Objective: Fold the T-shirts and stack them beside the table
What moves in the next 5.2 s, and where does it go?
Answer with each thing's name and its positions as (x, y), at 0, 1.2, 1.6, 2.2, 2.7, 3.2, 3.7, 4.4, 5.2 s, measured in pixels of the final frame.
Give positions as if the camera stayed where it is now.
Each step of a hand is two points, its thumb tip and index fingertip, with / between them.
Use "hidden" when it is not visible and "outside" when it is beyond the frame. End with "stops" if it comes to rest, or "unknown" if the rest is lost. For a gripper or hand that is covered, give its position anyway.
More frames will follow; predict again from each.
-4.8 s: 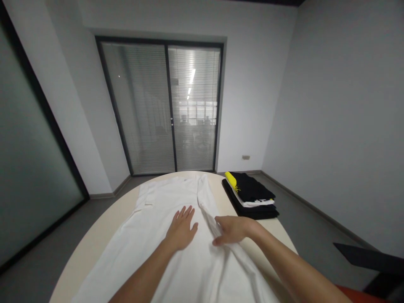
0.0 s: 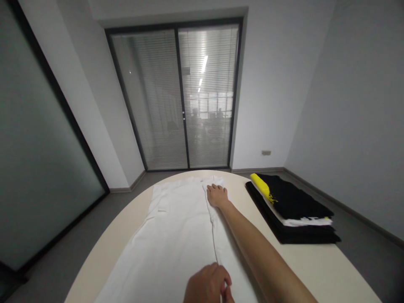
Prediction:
white T-shirt: (186, 242) (184, 240) (187, 242) (185, 256) (185, 264) (187, 259) (197, 246) (198, 262) (198, 264)
right hand: (208, 190)/(208, 187) (209, 182)/(209, 180) (216, 188)/(213, 183) (232, 203)/(237, 206) (233, 207)/(236, 205) (232, 206)/(236, 206) (237, 196)/(241, 194) (230, 224)/(228, 214) (233, 226)/(228, 218)

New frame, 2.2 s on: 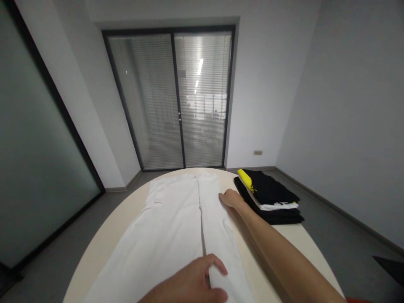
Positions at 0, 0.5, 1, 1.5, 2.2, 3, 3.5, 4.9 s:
white T-shirt: (178, 236) (178, 241) (179, 238) (189, 229) (189, 239) (188, 240) (188, 239) (186, 233)
left hand: outside/(224, 277) outside outside/(229, 280) (224, 290)/(233, 249) outside outside unknown
right hand: (220, 194)/(225, 197) (221, 198)/(224, 196) (220, 196)/(224, 197) (226, 188)/(229, 187) (217, 210)/(216, 203) (219, 211)/(216, 206) (212, 216)/(210, 207) (204, 194)/(207, 192)

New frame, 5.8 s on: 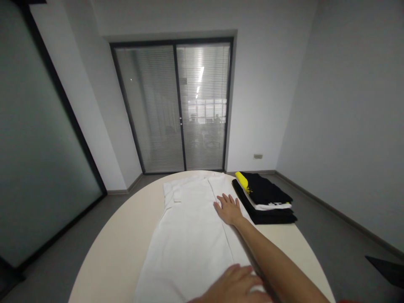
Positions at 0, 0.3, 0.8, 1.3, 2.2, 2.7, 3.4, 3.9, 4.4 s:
white T-shirt: (202, 237) (199, 235) (197, 228) (195, 229) (198, 229) stops
left hand: outside/(265, 292) (178, 214)/(180, 205) (165, 208)/(166, 207) (159, 207)/(159, 202) (160, 209)/(163, 199) (162, 210)/(167, 203) (160, 208)/(162, 204) (161, 208)/(160, 208) (168, 206)/(168, 202)
right hand: (216, 203)/(218, 197) (208, 198)/(214, 194) (173, 198)/(178, 190) (166, 191)/(169, 192) (186, 186)/(189, 180) (172, 189)/(168, 186) (169, 186)/(167, 184) (169, 191)/(174, 186) (170, 188)/(174, 189)

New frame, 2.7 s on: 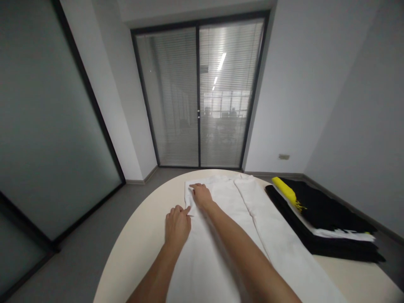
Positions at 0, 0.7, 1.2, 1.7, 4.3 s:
white T-shirt: (227, 243) (228, 240) (229, 243) (231, 244) (252, 248)
left hand: (185, 216)/(190, 207) (183, 213)/(184, 208) (184, 213)/(182, 212) (192, 212)/(192, 207) (240, 263)/(236, 255)
right hand: (196, 191)/(190, 186) (191, 187)/(188, 183) (192, 193)/(196, 187) (194, 190)/(196, 190) (225, 196)/(229, 187)

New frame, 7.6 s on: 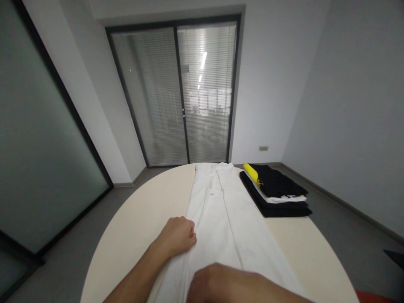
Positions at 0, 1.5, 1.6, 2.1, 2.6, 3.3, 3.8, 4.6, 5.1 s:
left hand: (192, 236)/(189, 239) (189, 217)/(193, 212) (188, 214)/(193, 212) (187, 211)/(190, 204) (187, 212)/(190, 204) (213, 271)/(222, 272) (231, 292)/(238, 285) outside outside
right hand: outside outside/(191, 299) outside outside outside (217, 218)/(219, 223) (215, 210)/(215, 210) (219, 213)/(213, 207) (218, 218)/(215, 211)

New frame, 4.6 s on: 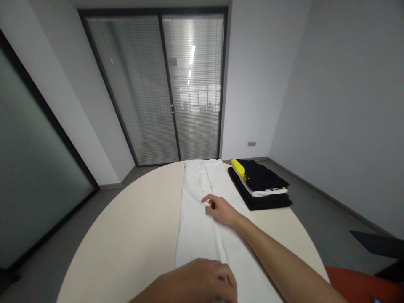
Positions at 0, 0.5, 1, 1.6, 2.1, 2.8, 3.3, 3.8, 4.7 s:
white T-shirt: (213, 227) (213, 227) (213, 225) (213, 219) (213, 218) (213, 215) (214, 212) (213, 211) (213, 206)
left hand: outside outside/(253, 296) (222, 262)/(227, 255) (209, 244)/(214, 223) (208, 244)/(216, 221) (213, 246)/(218, 224) (213, 247)/(218, 224) (212, 246)/(217, 224) (203, 229)/(207, 215)
right hand: (207, 210)/(202, 204) (206, 215)/(203, 207) (206, 204)/(206, 204) (197, 190)/(199, 191) (197, 178)/(199, 179) (197, 178)/(205, 172) (199, 167)/(206, 166) (200, 168)/(205, 160) (191, 166)/(187, 166)

